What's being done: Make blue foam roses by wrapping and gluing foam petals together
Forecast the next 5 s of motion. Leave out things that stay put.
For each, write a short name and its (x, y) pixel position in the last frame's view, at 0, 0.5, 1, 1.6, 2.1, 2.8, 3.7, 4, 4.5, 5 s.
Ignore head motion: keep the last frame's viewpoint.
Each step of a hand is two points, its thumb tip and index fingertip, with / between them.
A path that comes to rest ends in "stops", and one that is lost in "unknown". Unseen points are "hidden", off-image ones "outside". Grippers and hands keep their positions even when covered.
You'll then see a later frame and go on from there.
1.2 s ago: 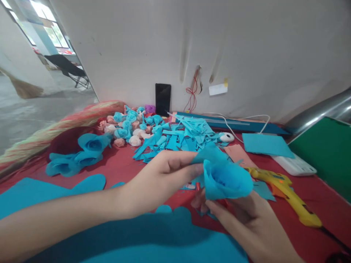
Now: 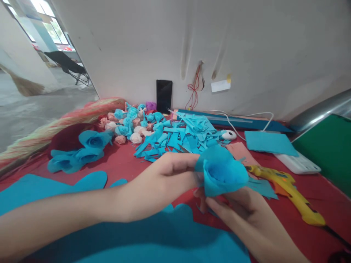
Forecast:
blue foam rose on a wire stem: (221, 174) (220, 169) (213, 164) (217, 170) (212, 167) (210, 167) (215, 171) (214, 174) (215, 178) (211, 177)
left hand: (219, 179)/(241, 196) (223, 192)/(227, 198) (219, 179)/(215, 187) (224, 182)/(211, 186) (216, 178)/(205, 190) (216, 180)/(218, 190) (218, 195)/(222, 143) (216, 204)/(229, 146) (213, 209)/(231, 146) (214, 217)/(227, 139)
right hand: (205, 198)/(198, 207) (207, 195)/(201, 199) (212, 193)/(208, 207) (211, 196)/(204, 200) (217, 190)/(218, 208) (213, 187)/(220, 211) (215, 194)/(220, 224) (214, 198)/(218, 227) (212, 207)/(210, 228) (218, 205)/(225, 238)

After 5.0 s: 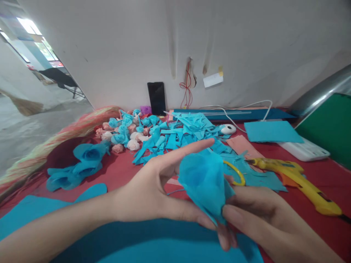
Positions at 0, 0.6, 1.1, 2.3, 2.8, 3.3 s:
blue foam rose on a wire stem: (205, 183) (198, 200) (197, 207) (195, 231) hidden hidden
left hand: (210, 231)/(217, 139) (210, 239)/(223, 202) (210, 228)/(212, 219) (220, 235)/(211, 235) unknown
right hand: (215, 214)/(226, 253) (209, 215)/(222, 244) (212, 223)/(223, 253) (209, 236)/(229, 258) (244, 165)/(236, 172) (312, 176)/(311, 169)

